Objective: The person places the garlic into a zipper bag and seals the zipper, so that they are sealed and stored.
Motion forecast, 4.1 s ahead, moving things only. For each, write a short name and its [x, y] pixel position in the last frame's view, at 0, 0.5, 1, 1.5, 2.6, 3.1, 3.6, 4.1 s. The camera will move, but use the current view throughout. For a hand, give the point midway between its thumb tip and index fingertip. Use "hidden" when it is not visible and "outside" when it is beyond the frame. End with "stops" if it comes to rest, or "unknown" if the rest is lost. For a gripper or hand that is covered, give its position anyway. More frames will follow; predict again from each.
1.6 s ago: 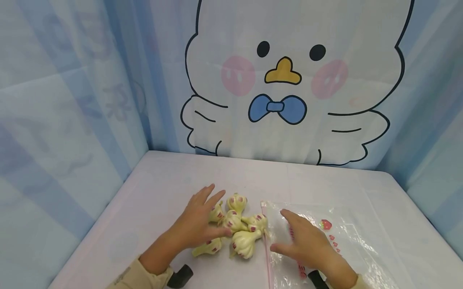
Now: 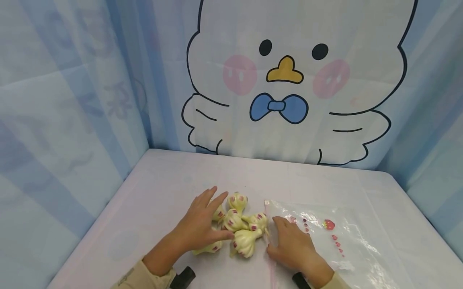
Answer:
clear zipper bag with pink print: [333, 250] [341, 250] [340, 251] [343, 250] [349, 248] [345, 245] [336, 238] [320, 238]
left hand: [232, 213] [234, 213] [238, 215] [254, 220] [290, 226] [292, 224] [290, 223] [284, 215]
right hand: [273, 231] [279, 229] [289, 221] [295, 219] [296, 217] [297, 216] [293, 233] [316, 220]

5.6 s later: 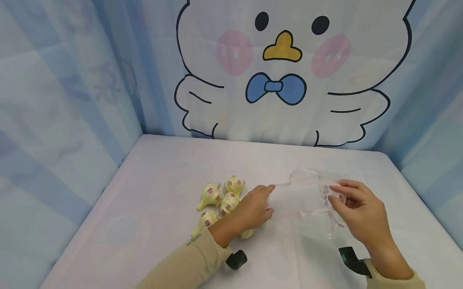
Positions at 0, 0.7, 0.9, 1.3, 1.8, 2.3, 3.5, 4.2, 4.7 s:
garlic bulb with purple spots: [246, 231] [246, 231] [246, 231] [246, 231] [246, 225] [246, 226] [258, 210] [277, 199] [287, 203]
left hand: [274, 197] [274, 196] [266, 193] [255, 205] [249, 220] [250, 225] [262, 206] [274, 200] [283, 204]
right hand: [331, 192] [325, 189] [325, 188] [325, 187] [326, 190] [324, 191] [322, 193] stops

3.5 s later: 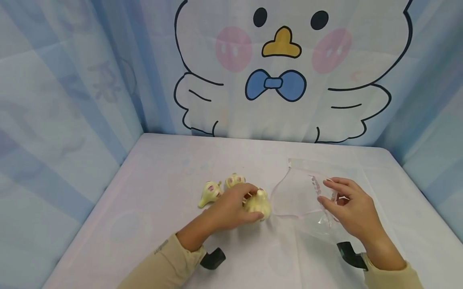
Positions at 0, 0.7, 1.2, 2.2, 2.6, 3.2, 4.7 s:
garlic bulb with purple spots: [258, 206] [276, 196] [287, 199] [293, 205] [296, 205] [308, 202] [308, 202]
left hand: [262, 203] [274, 197] [282, 201] [287, 196] [288, 195] [288, 195] [260, 193]

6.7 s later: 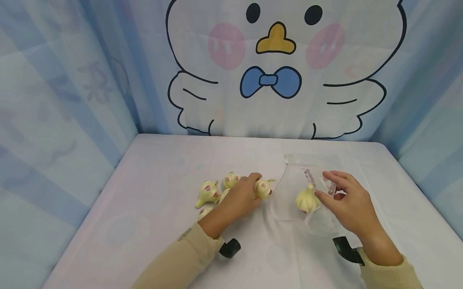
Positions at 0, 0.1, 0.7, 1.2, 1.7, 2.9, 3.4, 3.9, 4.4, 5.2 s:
clear zipper bag with pink print: [310, 199] [310, 199] [308, 199] [306, 199] [303, 198] [300, 199] stops
garlic bulb with purple spots: [263, 189] [261, 186] [273, 187] [280, 199] [285, 200] [294, 210] [301, 213] [310, 216] stops
left hand: [261, 187] [259, 184] [269, 187] [272, 195] [275, 196] [281, 205] [287, 204] [292, 205] [284, 206] [244, 213]
right hand: [319, 183] [320, 182] [318, 182] [315, 182] [313, 179] [307, 180] stops

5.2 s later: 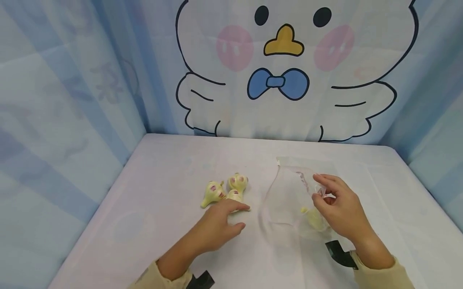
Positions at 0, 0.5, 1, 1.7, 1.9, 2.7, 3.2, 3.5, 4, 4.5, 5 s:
garlic bulb with purple spots: [212, 219] [212, 219] [214, 219] [215, 222] [217, 222] [231, 201] [238, 191] [243, 188] [254, 191] [271, 202] [278, 210]
left hand: [249, 214] [226, 213] [221, 220] [219, 222] [221, 220] [229, 202] [233, 190] [237, 189] [245, 190] [260, 196] [266, 205]

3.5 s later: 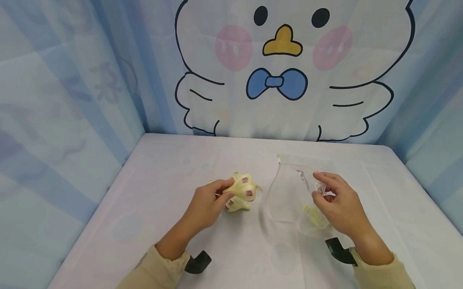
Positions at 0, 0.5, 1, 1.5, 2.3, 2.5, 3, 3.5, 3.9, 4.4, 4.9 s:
garlic bulb with purple spots: [243, 187] [253, 190] [271, 200] [277, 209] [289, 209] [290, 209] [296, 212] [303, 215] [306, 218] stops
left hand: [236, 188] [244, 189] [259, 195] [265, 204] [276, 205] [277, 204] [281, 205] [288, 207] [293, 210] [296, 212] [286, 206]

